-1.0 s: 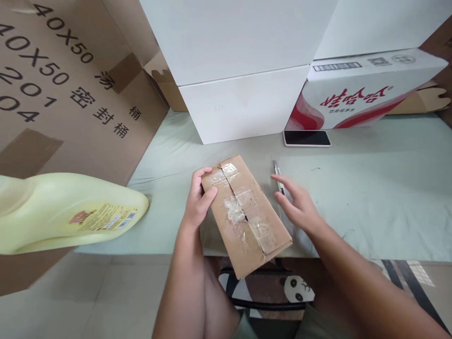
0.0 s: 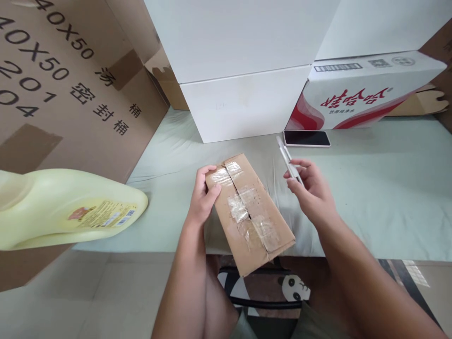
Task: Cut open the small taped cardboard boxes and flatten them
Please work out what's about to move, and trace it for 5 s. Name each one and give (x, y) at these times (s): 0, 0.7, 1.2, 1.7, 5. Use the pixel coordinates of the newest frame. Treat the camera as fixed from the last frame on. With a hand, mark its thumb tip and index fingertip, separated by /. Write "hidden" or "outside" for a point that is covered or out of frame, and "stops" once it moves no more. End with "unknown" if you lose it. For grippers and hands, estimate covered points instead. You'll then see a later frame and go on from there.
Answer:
small cardboard box with clear tape: (249, 214) (243, 214) (241, 215) (241, 215) (251, 171)
white utility knife: (290, 162) (262, 208) (249, 207) (245, 203) hidden
left hand: (220, 184)/(214, 170) (221, 184)/(214, 172) (223, 185)/(217, 173) (224, 185)/(219, 173) (186, 173)/(198, 161)
right hand: (285, 180)/(286, 165) (257, 227)/(247, 216) (250, 222)/(241, 222) (249, 221)/(241, 221) (266, 216)/(262, 194)

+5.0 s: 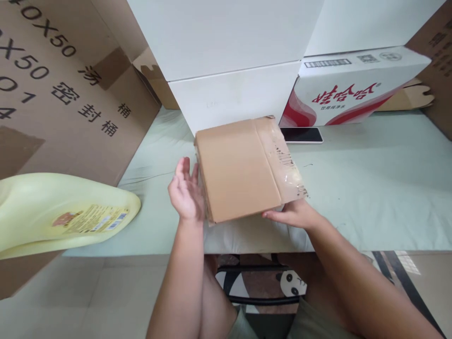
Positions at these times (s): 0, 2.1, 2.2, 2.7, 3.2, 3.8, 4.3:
small cardboard box with clear tape: (244, 169) (239, 194) (234, 184) (225, 177) (226, 148) (442, 123) outside
left hand: (178, 173)/(190, 161) (186, 174)/(187, 176) (184, 174)/(186, 177) (162, 171)/(173, 169) (170, 167)/(175, 166) (141, 179)/(161, 164) (151, 174)/(172, 159)
right hand: (260, 215)/(256, 193) (293, 172)/(288, 178) (296, 170)/(289, 180) (282, 176)/(276, 173) (263, 198)/(274, 212) (402, 194)/(400, 202) (442, 117)/outside

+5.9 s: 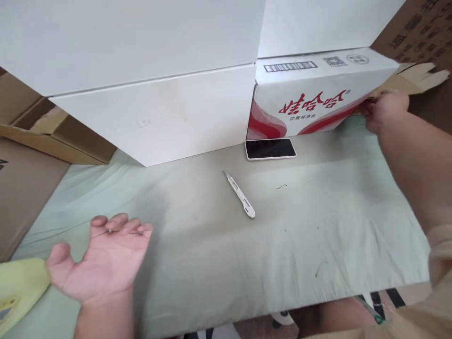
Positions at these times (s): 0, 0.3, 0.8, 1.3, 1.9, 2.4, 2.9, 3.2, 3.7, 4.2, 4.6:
small cardboard box with clear tape: (411, 81) (372, 102) (372, 102) hidden hidden hidden hidden hidden hidden hidden hidden
small cardboard box with torn flaps: (49, 124) (49, 124) (49, 124) (56, 128) (112, 290) (161, 292) (155, 311) (152, 310) (146, 310) (158, 306) (156, 289)
left hand: (48, 248)/(94, 227) (33, 244)/(84, 233) outside/(13, 282) outside outside/(8, 260) outside/(92, 271) outside/(90, 269) outside/(94, 272) outside/(74, 291) outside/(84, 289) outside/(81, 282)
right hand: (381, 87)/(364, 95) (342, 128)/(338, 126) (229, 174)/(225, 176) (70, 163)/(58, 155) (211, 285)/(187, 305) (259, 284)/(236, 293) (256, 298)/(241, 286) (259, 303)/(231, 294) (264, 289)/(219, 302) (270, 289)/(232, 294) (245, 290)/(221, 284)

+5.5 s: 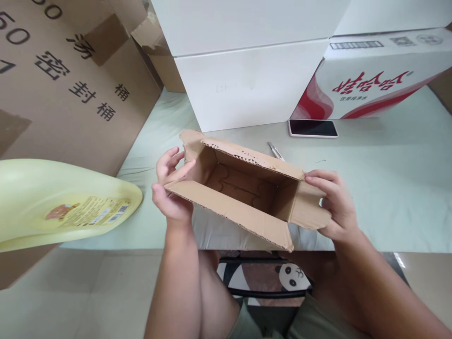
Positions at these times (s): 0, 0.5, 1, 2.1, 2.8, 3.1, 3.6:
left hand: (132, 185)/(192, 167) (120, 181)/(179, 149) (135, 175)/(177, 154) (196, 164)/(189, 155) (198, 163)/(203, 154) (197, 165)/(207, 158) (202, 167)/(210, 158)
right hand: (304, 209)/(301, 180) (300, 208)/(300, 178) (297, 206)/(296, 178) (289, 198)/(279, 176) (287, 219)/(272, 207) (284, 214)/(274, 208) (284, 213)/(274, 208)

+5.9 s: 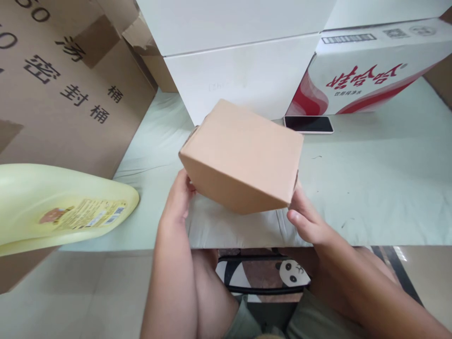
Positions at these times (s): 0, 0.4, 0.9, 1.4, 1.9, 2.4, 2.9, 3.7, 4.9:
small cardboard box with torn flaps: (242, 155) (251, 171) (260, 171) (249, 175) (242, 178) (236, 174) (237, 168) (247, 158) (266, 155)
left hand: (191, 164)/(201, 167) (208, 166)/(225, 187) (225, 174)/(226, 199) (222, 171)/(216, 177) (224, 175)/(222, 164) (214, 177)/(213, 162) (210, 174)/(209, 158) (254, 200)/(249, 184) (280, 201)/(271, 183)
right hand: (287, 214)/(275, 175) (288, 214)/(286, 176) (304, 207)/(291, 163) (278, 204)/(263, 179) (267, 215)/(261, 192) (282, 185)/(279, 170) (283, 182)/(282, 180) (281, 183)/(274, 180) (351, 214)/(364, 191)

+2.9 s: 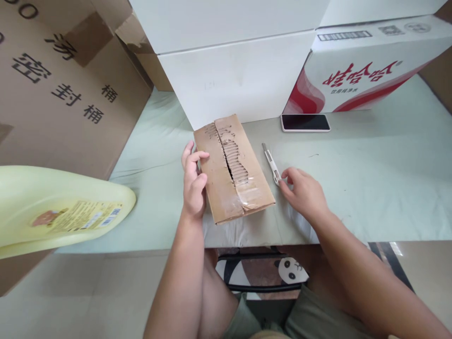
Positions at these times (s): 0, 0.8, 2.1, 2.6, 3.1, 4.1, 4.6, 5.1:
white utility knife: (272, 166) (276, 159) hidden hidden outside outside hidden hidden
small cardboard box with torn flaps: (233, 168) (244, 157) (262, 154) (267, 156) (257, 154) (276, 187) stops
left hand: (206, 174)/(205, 157) (250, 200)/(245, 183) (276, 199)/(267, 182) (277, 193)/(258, 169) (216, 131)/(207, 126) (292, 201)/(289, 180) (288, 202)/(289, 180) (288, 202)/(286, 179)
right hand: (280, 181)/(280, 179) (278, 182)/(271, 178) (346, 212)/(358, 189) (400, 190)/(379, 179) (322, 180)/(311, 166) outside/(431, 154) outside/(409, 192) (418, 194)/(358, 194)

